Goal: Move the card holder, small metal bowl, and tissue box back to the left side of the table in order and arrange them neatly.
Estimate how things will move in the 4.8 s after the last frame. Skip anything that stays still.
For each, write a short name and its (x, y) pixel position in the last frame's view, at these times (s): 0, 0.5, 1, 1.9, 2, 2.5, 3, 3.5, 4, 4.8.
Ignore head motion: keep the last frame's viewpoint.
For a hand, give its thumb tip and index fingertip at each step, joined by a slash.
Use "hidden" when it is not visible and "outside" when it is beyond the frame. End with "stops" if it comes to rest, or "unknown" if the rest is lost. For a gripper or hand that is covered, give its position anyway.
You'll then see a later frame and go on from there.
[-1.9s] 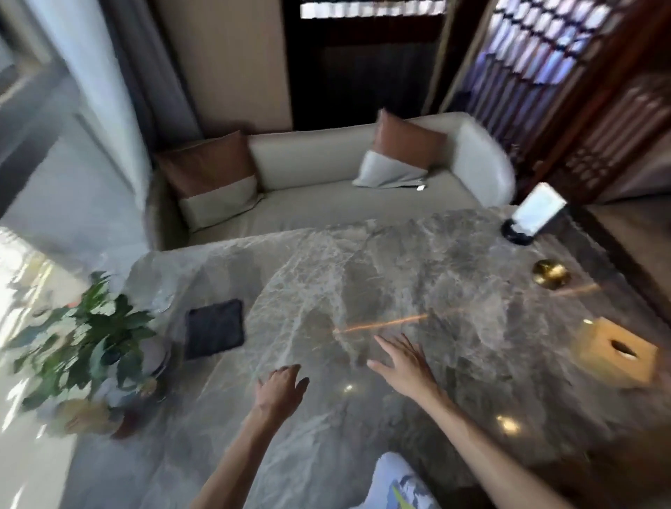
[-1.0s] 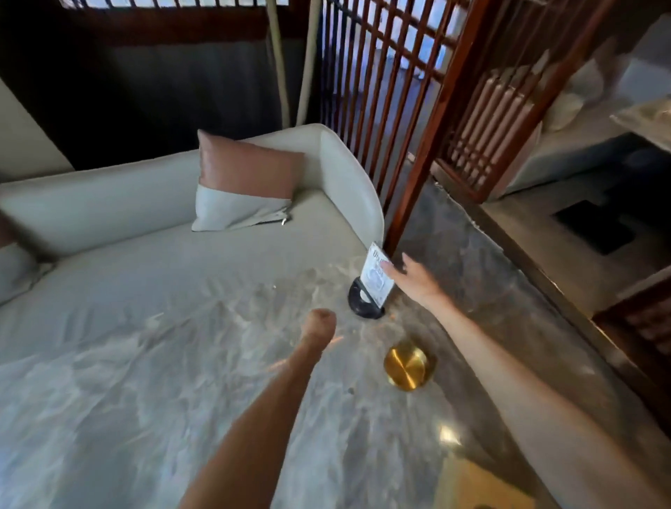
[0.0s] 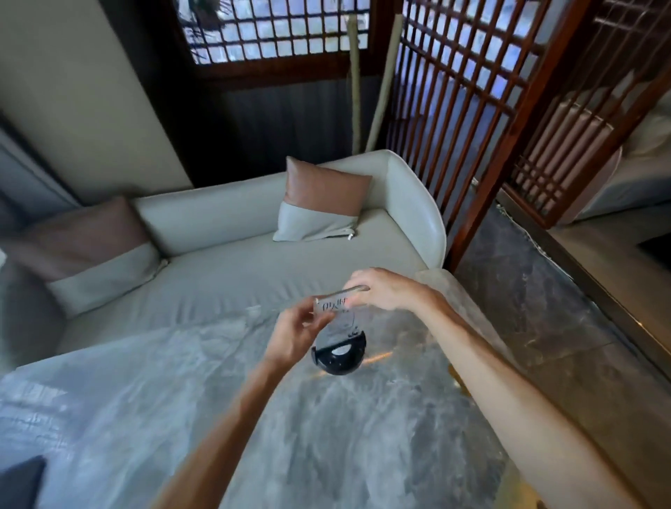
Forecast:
card holder with black base: (338, 334) outside outside outside outside outside outside stops
left hand: (332, 313)/(331, 308) outside outside outside outside outside outside outside outside (459, 410)/(464, 423)
right hand: (345, 306)/(350, 303) outside outside outside outside outside outside outside outside (535, 391)/(533, 381)

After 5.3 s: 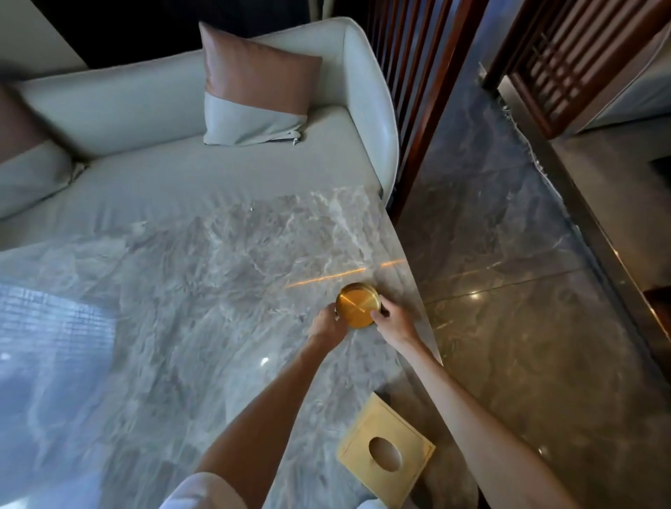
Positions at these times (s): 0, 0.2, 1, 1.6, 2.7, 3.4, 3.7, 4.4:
small gold metal bowl: (358, 305) (349, 300) (108, 456) outside outside outside outside outside
left hand: (342, 320)/(340, 316) (330, 316)/(328, 310) (41, 506)/(52, 481) outside outside outside outside outside
right hand: (370, 312)/(371, 299) (366, 305)/(364, 295) (131, 468)/(135, 445) outside outside outside outside outside

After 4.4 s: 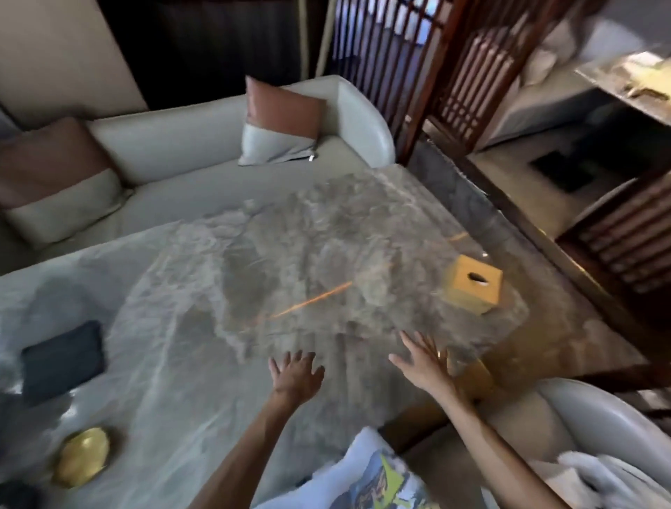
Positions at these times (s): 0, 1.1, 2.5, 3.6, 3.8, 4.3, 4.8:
yellow wooden tissue box: (474, 283) (476, 281) (266, 381) outside outside outside outside
left hand: (321, 365)/(312, 353) (471, 274)/(453, 277) (264, 399)/(245, 382) outside outside outside outside
right hand: (389, 353)/(401, 330) (482, 279)/(493, 282) (280, 379)/(275, 354) outside outside (18, 390)/(32, 370) (4, 269)/(32, 265)

